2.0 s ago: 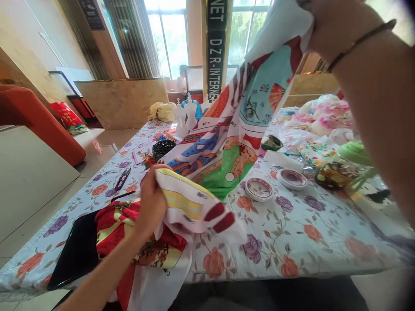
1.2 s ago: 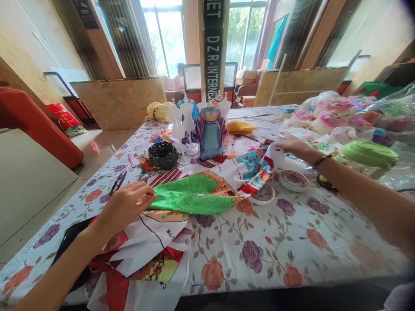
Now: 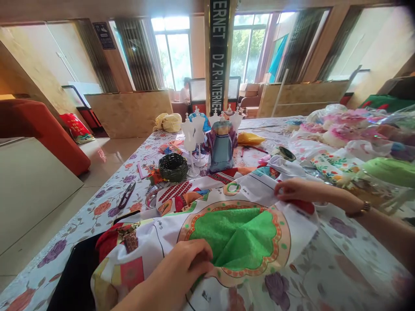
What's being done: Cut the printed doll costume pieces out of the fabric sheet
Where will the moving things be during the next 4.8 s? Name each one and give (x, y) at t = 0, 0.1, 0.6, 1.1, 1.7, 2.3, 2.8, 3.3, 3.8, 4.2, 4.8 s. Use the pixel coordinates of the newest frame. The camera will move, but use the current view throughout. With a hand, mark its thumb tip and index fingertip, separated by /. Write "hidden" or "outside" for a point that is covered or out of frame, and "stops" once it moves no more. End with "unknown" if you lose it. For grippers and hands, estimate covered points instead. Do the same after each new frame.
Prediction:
printed doll costume fabric sheet: (217, 238) (219, 241) (213, 245) (207, 245) (220, 250) (221, 252) (216, 253) (207, 254) (208, 246) (222, 252) (214, 239)
red-handled scissors: hidden hidden hidden hidden hidden (184, 204) (181, 194) (215, 173) (295, 219) (302, 220) (317, 221)
left hand: (209, 257)/(208, 262) (202, 246)/(202, 244) (180, 236)/(183, 225) (166, 231)/(176, 209) (197, 269)/(200, 266) (198, 278)/(201, 276) (196, 271)/(201, 272) (185, 240)/(189, 235) (177, 211)/(178, 198) (217, 225)/(227, 209) (236, 203)/(239, 189)
right hand: (274, 194)/(277, 197) (272, 197)/(275, 200) (203, 200)/(198, 184) unknown

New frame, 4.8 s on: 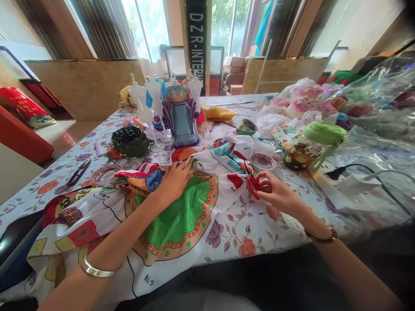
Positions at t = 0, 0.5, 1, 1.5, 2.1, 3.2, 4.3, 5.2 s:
printed doll costume fabric sheet: (165, 207) (168, 205) (167, 197) (161, 187) (147, 190) (147, 197) (149, 196) (149, 193)
red-handled scissors: (254, 182) (261, 174) (263, 175) (260, 174) (248, 182) (234, 200) (216, 209) (218, 211)
left hand: (190, 174)/(194, 161) (198, 165)/(206, 162) (239, 189)/(239, 187) (218, 162)/(219, 164) (207, 153)/(204, 154) (205, 183)/(212, 182) (193, 191)/(196, 193) (193, 190)/(196, 194)
right hand: (253, 193)/(255, 181) (253, 178)/(256, 173) (270, 168)/(257, 182) (280, 166)/(256, 184) (249, 182)/(244, 189) (237, 191)/(241, 221) (220, 209)/(223, 228) (219, 212)/(228, 231)

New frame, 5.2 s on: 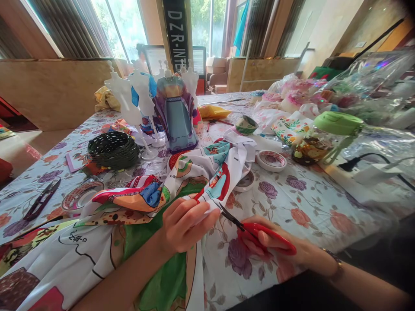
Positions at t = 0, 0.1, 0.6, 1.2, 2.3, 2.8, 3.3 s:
red-handled scissors: (248, 231) (248, 231) (247, 231) (248, 231) (253, 240) stops
left hand: (212, 207)/(217, 212) (212, 207)/(217, 212) (213, 209)/(215, 213) (211, 214)/(216, 214) (222, 231)/(226, 229) stops
right hand: (258, 236)/(263, 254) (256, 235)/(262, 254) (255, 234)/(261, 251) (246, 235)/(257, 249) (254, 235)/(262, 269) (255, 232)/(264, 266) (252, 238)/(263, 270)

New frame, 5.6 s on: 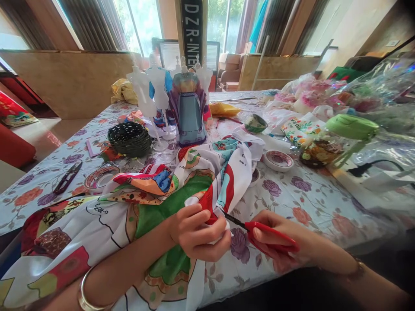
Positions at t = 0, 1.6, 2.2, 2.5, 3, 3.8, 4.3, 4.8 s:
printed doll costume fabric sheet: (165, 212) (182, 214) (161, 214) (152, 213) (148, 207) (145, 207) stops
red-handled scissors: (254, 231) hidden (235, 251) (225, 229) (213, 224) (217, 233) (222, 233) (221, 237)
left hand: (222, 232)/(226, 236) (156, 173)/(168, 167) (150, 181)/(165, 174) (208, 215)/(204, 203) (185, 202)/(190, 202) (181, 212)/(193, 211) (181, 214)/(193, 211) (185, 202)/(188, 205)

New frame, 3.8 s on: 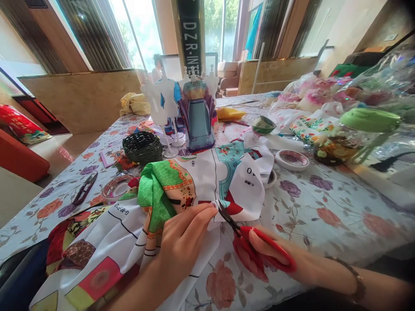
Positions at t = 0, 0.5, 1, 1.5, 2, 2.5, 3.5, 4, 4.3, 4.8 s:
printed doll costume fabric sheet: (169, 212) (168, 212) (168, 213) (168, 216) (168, 222) (172, 222) (172, 209) (167, 212) (166, 213) (167, 210)
red-handled scissors: (246, 237) (249, 236) (250, 240) (251, 254) (264, 255) (272, 259) (258, 211) (254, 216) (248, 211) (245, 215)
left hand: (204, 216)/(218, 214) (204, 218)/(217, 214) (207, 205)/(211, 208) (207, 204)/(213, 207) (216, 252)/(228, 248) (245, 263)/(246, 257) (227, 216)/(235, 217) (222, 198)/(221, 194) (217, 198)/(216, 196) (212, 196)/(217, 193)
right hand: (244, 230)/(260, 267) (249, 238)/(263, 258) (240, 247)/(265, 272) (249, 240)/(265, 297) (259, 235)/(292, 308) (259, 228)/(290, 309) (251, 195)/(262, 239) (250, 203)/(264, 245) (245, 196)/(254, 234) (240, 207)/(254, 240)

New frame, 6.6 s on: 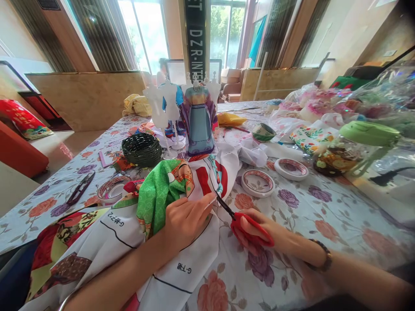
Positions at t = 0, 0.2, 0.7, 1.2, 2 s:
right hand: (237, 217)/(247, 244) (239, 215)/(248, 244) (234, 210)/(238, 240) (236, 208)/(237, 241) (237, 211)/(249, 245)

